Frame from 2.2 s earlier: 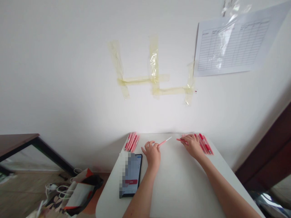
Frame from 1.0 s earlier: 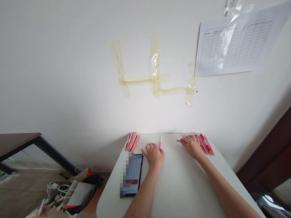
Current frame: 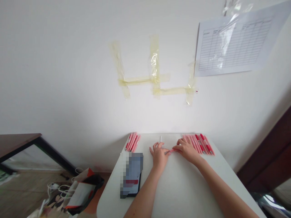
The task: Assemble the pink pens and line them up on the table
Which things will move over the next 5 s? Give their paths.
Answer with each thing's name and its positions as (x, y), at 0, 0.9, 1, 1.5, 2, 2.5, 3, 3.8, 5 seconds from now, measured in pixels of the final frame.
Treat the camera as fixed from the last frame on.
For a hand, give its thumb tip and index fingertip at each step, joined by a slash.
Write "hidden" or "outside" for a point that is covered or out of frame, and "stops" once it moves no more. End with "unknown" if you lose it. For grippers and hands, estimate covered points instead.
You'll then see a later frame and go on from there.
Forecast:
pink pen barrel with red clip: (174, 150) (173, 149) (173, 149) (172, 149) (174, 147) (175, 146) (176, 144) (175, 142) (175, 145)
right hand: (175, 149)/(172, 149) (176, 146)/(176, 145) (177, 146)/(177, 145) (178, 144)/(175, 144) (180, 142)/(177, 142) (181, 141)/(178, 140) stops

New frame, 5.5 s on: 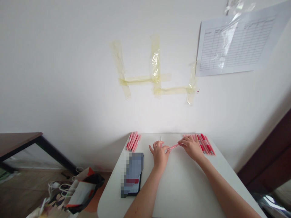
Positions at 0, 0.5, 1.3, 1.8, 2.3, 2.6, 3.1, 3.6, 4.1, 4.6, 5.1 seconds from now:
white ink refill: (161, 138) (161, 138) (161, 138) (161, 138) (161, 138) (161, 138) (161, 138) (161, 138) (162, 139) (166, 137) (172, 145)
left hand: (170, 151)/(170, 149) (170, 152)/(170, 152) (171, 152)/(170, 152) (171, 152)/(170, 152) (170, 152)/(170, 151) (170, 152)/(170, 151) (170, 152)/(170, 152) (161, 146)/(161, 145) (160, 146)/(159, 149) (159, 146)/(160, 147) (165, 147)/(166, 147)
right hand: (181, 143)/(179, 144) (184, 141)/(182, 141) (184, 141)/(181, 141) (184, 141)/(181, 141) (183, 144)/(179, 144) (183, 144)/(178, 146) (180, 145)/(176, 145) (179, 146)/(176, 143) (177, 149)/(174, 147) (179, 145)/(175, 142) (176, 145)/(174, 143)

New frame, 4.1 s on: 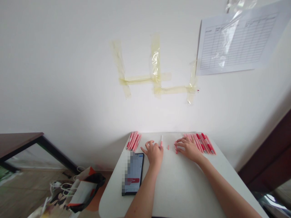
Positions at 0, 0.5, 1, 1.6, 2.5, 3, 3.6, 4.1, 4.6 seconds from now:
white ink refill: (162, 139) (166, 137) (172, 144) (174, 143) (173, 144) (166, 147) stops
left hand: (160, 145)/(160, 148) (159, 146)/(160, 146) (166, 147)/(166, 146) (163, 147)/(164, 145) (158, 144)/(158, 145) (157, 144)/(158, 145) (158, 143)/(158, 145) (157, 143)/(157, 145) (160, 145)/(161, 144)
right hand: (177, 148)/(174, 146) (179, 144)/(176, 141) (177, 145)/(174, 142) (180, 142)/(179, 142) (180, 140)/(177, 142) (172, 140)/(169, 143) (168, 141)/(166, 145) (169, 141)/(165, 143) (174, 142)/(171, 141)

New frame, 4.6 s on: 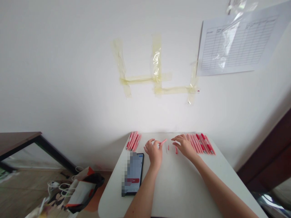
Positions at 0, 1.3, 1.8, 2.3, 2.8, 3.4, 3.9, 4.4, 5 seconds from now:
left hand: (160, 145)/(160, 144) (163, 146)/(164, 145) (159, 143)/(158, 145) (159, 144)/(159, 149) (159, 144)/(158, 148) (159, 144)/(158, 148) (159, 144)/(158, 148) (159, 144)/(157, 147) (154, 147)/(156, 144)
right hand: (174, 142)/(171, 141) (173, 145)/(170, 144) (176, 143)/(172, 141) (174, 144)/(171, 142) (166, 146)/(164, 144) (165, 148)/(163, 147) unknown

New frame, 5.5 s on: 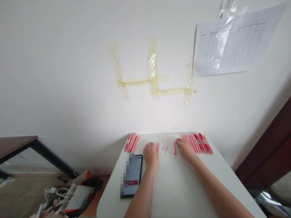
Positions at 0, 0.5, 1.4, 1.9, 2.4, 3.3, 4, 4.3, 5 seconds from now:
left hand: (153, 148)/(155, 145) (161, 148)/(162, 148) (161, 148)/(162, 150) (161, 148)/(162, 149) (161, 148)/(163, 149) (161, 148)/(162, 148) (157, 144)/(158, 145) stops
right hand: (180, 145)/(174, 142) (174, 143)/(167, 141) (167, 147)/(164, 148) (167, 147)/(166, 149) (168, 145)/(165, 146) (169, 145)/(167, 146) (171, 141)/(168, 142) (175, 141)/(170, 141) (175, 142)/(170, 142)

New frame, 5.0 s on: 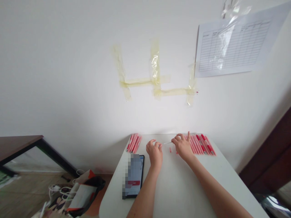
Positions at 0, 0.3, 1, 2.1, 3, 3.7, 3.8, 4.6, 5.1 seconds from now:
pink pen front section: (161, 147) (161, 147) (162, 147) (164, 146) (168, 148) (167, 147) (167, 147) (161, 147) (162, 147)
white ink refill: (167, 144) (167, 145) (171, 143) (172, 143) (173, 147) (173, 145) (173, 144) (161, 141) (162, 140)
left hand: (160, 146)/(161, 145) (161, 146)/(162, 146) (161, 146)/(159, 145) (161, 148)/(162, 147) (165, 149)/(166, 148) (166, 149)/(167, 148) (165, 149)/(166, 148) (159, 147)/(159, 150) (164, 149)/(164, 147)
right hand: (177, 142)/(172, 142) (174, 143)/(171, 143) (176, 143)/(174, 143) (179, 142)/(176, 143) (174, 145)/(171, 142) (174, 144)/(171, 142) (174, 144)/(171, 140) (175, 147)/(173, 148) (173, 150)/(171, 148)

